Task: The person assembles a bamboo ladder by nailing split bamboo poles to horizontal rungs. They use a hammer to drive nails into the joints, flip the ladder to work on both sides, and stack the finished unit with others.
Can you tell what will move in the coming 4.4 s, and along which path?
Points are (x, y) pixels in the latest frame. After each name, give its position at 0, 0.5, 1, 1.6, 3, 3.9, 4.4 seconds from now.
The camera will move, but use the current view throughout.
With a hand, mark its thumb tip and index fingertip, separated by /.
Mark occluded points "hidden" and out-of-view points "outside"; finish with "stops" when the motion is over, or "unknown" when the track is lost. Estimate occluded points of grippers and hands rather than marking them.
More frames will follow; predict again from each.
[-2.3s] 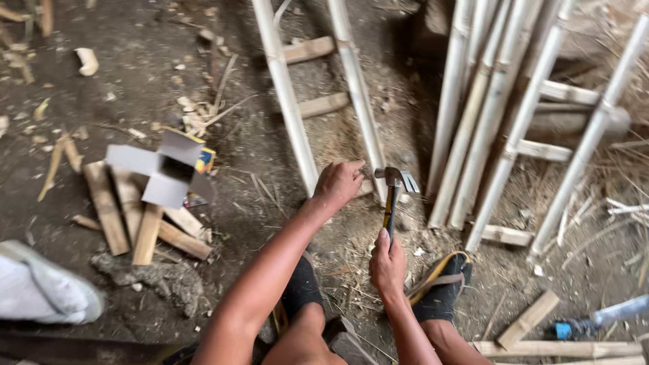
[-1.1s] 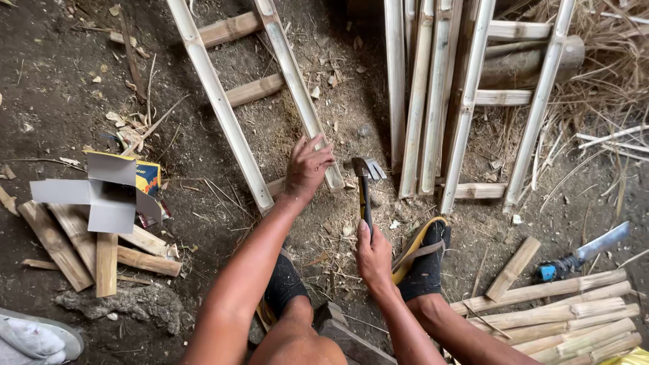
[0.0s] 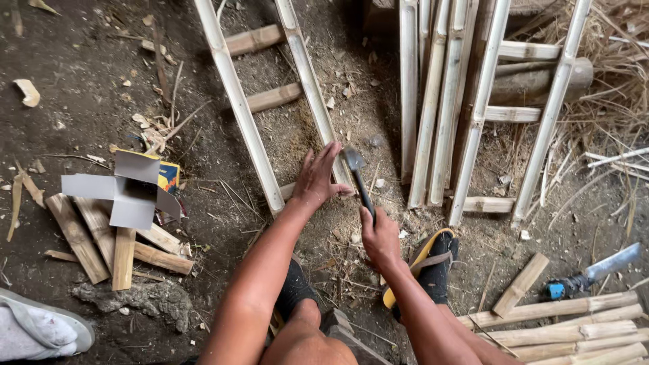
claw hammer with yellow and black handle: (362, 189) (377, 191) (347, 185) (207, 203) (245, 120) (273, 101) (261, 111)
left hand: (348, 195)/(335, 139) (350, 195)/(334, 141) (319, 168)/(307, 140) (157, 171)/(169, 184) (220, 90)/(222, 88) (257, 108)/(214, 90) (254, 107)/(215, 98)
right hand: (364, 214)/(366, 225) (374, 216)/(375, 222) (348, 210)/(348, 225) (226, 233)/(244, 243) (254, 151)/(263, 160) (266, 147)/(266, 150) (259, 135)/(261, 145)

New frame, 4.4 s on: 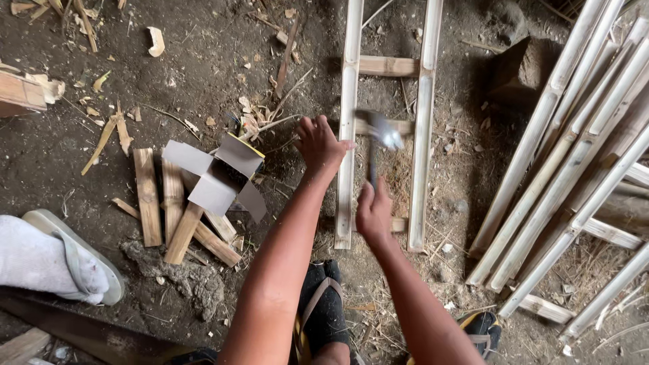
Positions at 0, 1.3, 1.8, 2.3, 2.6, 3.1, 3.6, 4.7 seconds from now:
claw hammer with yellow and black handle: (372, 159) (281, 211) (268, 221) (303, 210) (425, 180) (436, 178) (433, 160) (480, 157)
small three-rung bamboo ladder: (390, 127) (390, 127) (390, 127) (390, 127) (390, 127) (375, 130) (349, 122) (357, 117)
left hand: (353, 148)/(323, 129) (201, 193)/(199, 189) (212, 190)/(214, 193) (225, 175)/(222, 165) (383, 145)/(387, 133) (409, 113)/(412, 108) (397, 118)/(398, 121) (404, 143)/(391, 87)
right hand: (364, 179)/(358, 187) (292, 243)/(299, 257) (280, 252)/(294, 266) (312, 244)/(317, 260) (419, 210)/(409, 220) (434, 203)/(422, 218) (434, 189)/(422, 202) (462, 195)/(447, 198)

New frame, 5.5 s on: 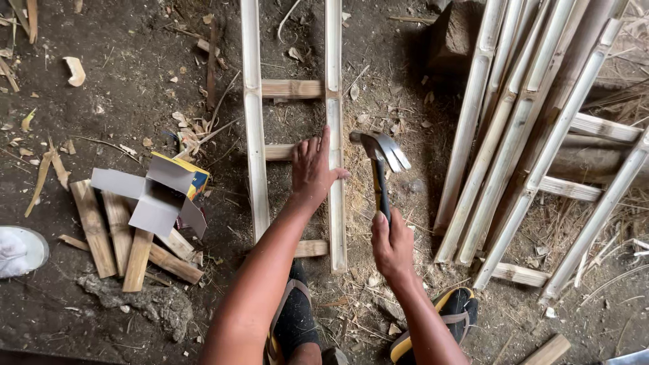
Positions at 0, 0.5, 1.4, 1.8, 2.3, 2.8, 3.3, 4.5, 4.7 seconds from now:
claw hammer with yellow and black handle: (380, 181) (407, 194) (392, 204) (390, 190) (304, 190) (262, 212) (258, 210) (127, 210) (166, 211)
small three-rung bamboo ladder: (291, 152) (297, 149) (302, 154) (348, 169) (340, 168) stops
left hand: (348, 177)/(322, 125) (351, 177)/(327, 124) (294, 155)/(262, 123) (321, 182)/(294, 155) (262, 169)/(261, 159) (203, 147)/(208, 148) (207, 176)/(207, 168) (74, 193)/(70, 184) (83, 199)/(79, 189)
right hand: (380, 216)/(376, 228) (393, 219)/(386, 208) (386, 232)/(380, 245) (383, 220)/(376, 234) (304, 226)/(315, 242) (271, 249)/(288, 260) (263, 249)/(279, 257) (149, 250)/(171, 237) (178, 247)/(198, 234)

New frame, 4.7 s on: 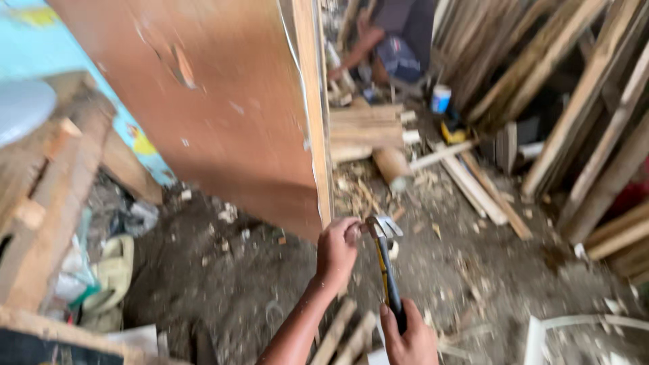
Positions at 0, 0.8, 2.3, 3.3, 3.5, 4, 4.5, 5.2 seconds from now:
claw hammer with yellow and black handle: (387, 272) (368, 276) (354, 268) (354, 262) (347, 268) (454, 304) (553, 355) (551, 332)
brown wooden door: (223, 101) (259, 118) (263, 115) (256, 113) (150, 239) stops
left hand: (354, 227)/(357, 220) (347, 241)/(344, 240) (330, 230)/(333, 226) (336, 217)/(339, 219) (327, 221)/(331, 214) (425, 241)/(425, 238) (496, 278)/(496, 280) (499, 285)/(497, 288)
right hand: (384, 305)/(393, 305) (370, 308)/(381, 303) (353, 308)/(366, 294) (348, 303)/(359, 290) (345, 311)/(357, 294) (445, 352)/(448, 348) outside outside

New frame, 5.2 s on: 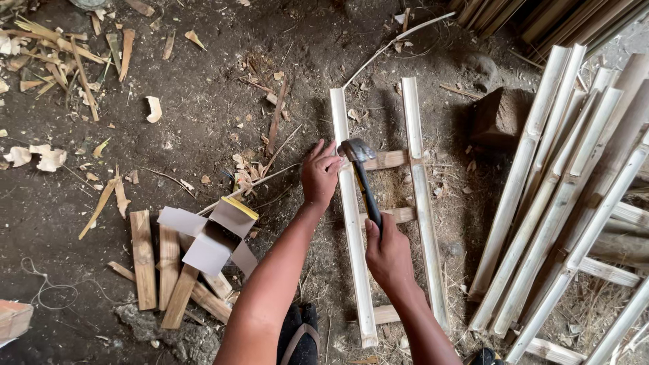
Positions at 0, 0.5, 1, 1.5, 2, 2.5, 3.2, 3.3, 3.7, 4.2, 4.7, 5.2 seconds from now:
claw hammer with yellow and black handle: (366, 188) (366, 184) (366, 184) (374, 182) (376, 198) (300, 211) (291, 216) (284, 216) (283, 219) (288, 216) (304, 219) (427, 217)
left hand: (340, 162)/(340, 165) (344, 161)/(342, 171) (357, 190)/(341, 146) (355, 189)/(336, 145) (350, 185)/(334, 152) (239, 197)/(243, 204) (256, 194)/(258, 202) (257, 194)/(257, 200) (254, 199)/(257, 201) (255, 197)/(255, 198) (254, 181)/(250, 179) (391, 180)/(395, 173)
right hand: (367, 221)/(370, 227) (371, 216)/(373, 228) (367, 216)/(369, 229) (385, 206)/(389, 216) (381, 228)/(378, 245) (309, 249)/(317, 261) (301, 247)/(309, 263) (295, 250)/(305, 266) (294, 250)/(304, 267) (298, 251)/(307, 267) (314, 249)/(323, 266) (423, 244)/(415, 254)

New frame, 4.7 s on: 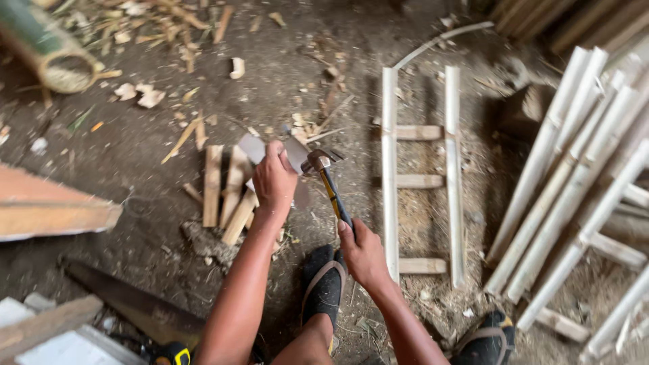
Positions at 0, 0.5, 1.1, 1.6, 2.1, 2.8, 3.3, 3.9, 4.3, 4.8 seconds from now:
claw hammer with yellow and black handle: (332, 193) (428, 211) (439, 183) (428, 179) (431, 179) (422, 181) (447, 194) (440, 190) (445, 210) (445, 210)
small three-rung bamboo ladder: (420, 181) (420, 181) (420, 181) (420, 181) (420, 181) (420, 181) (420, 181) (420, 181) (404, 194) (448, 217)
left hand: (285, 150)/(281, 148) (417, 166)/(421, 160) (430, 142)/(429, 146) (431, 140)/(427, 151) (433, 167)/(435, 117) (433, 168)/(432, 119) (433, 172)/(432, 121) (436, 169)/(437, 124) (421, 192)/(427, 175) (431, 252)/(445, 236)
right hand: (341, 221)/(347, 239) (444, 230)/(433, 239) (466, 199)/(453, 211) (458, 195)/(448, 202) (455, 191)/(443, 201) (444, 197)/(434, 204) (455, 199)/(446, 208) (455, 206)/(449, 216) (441, 216)/(444, 217) (457, 245)/(457, 264)

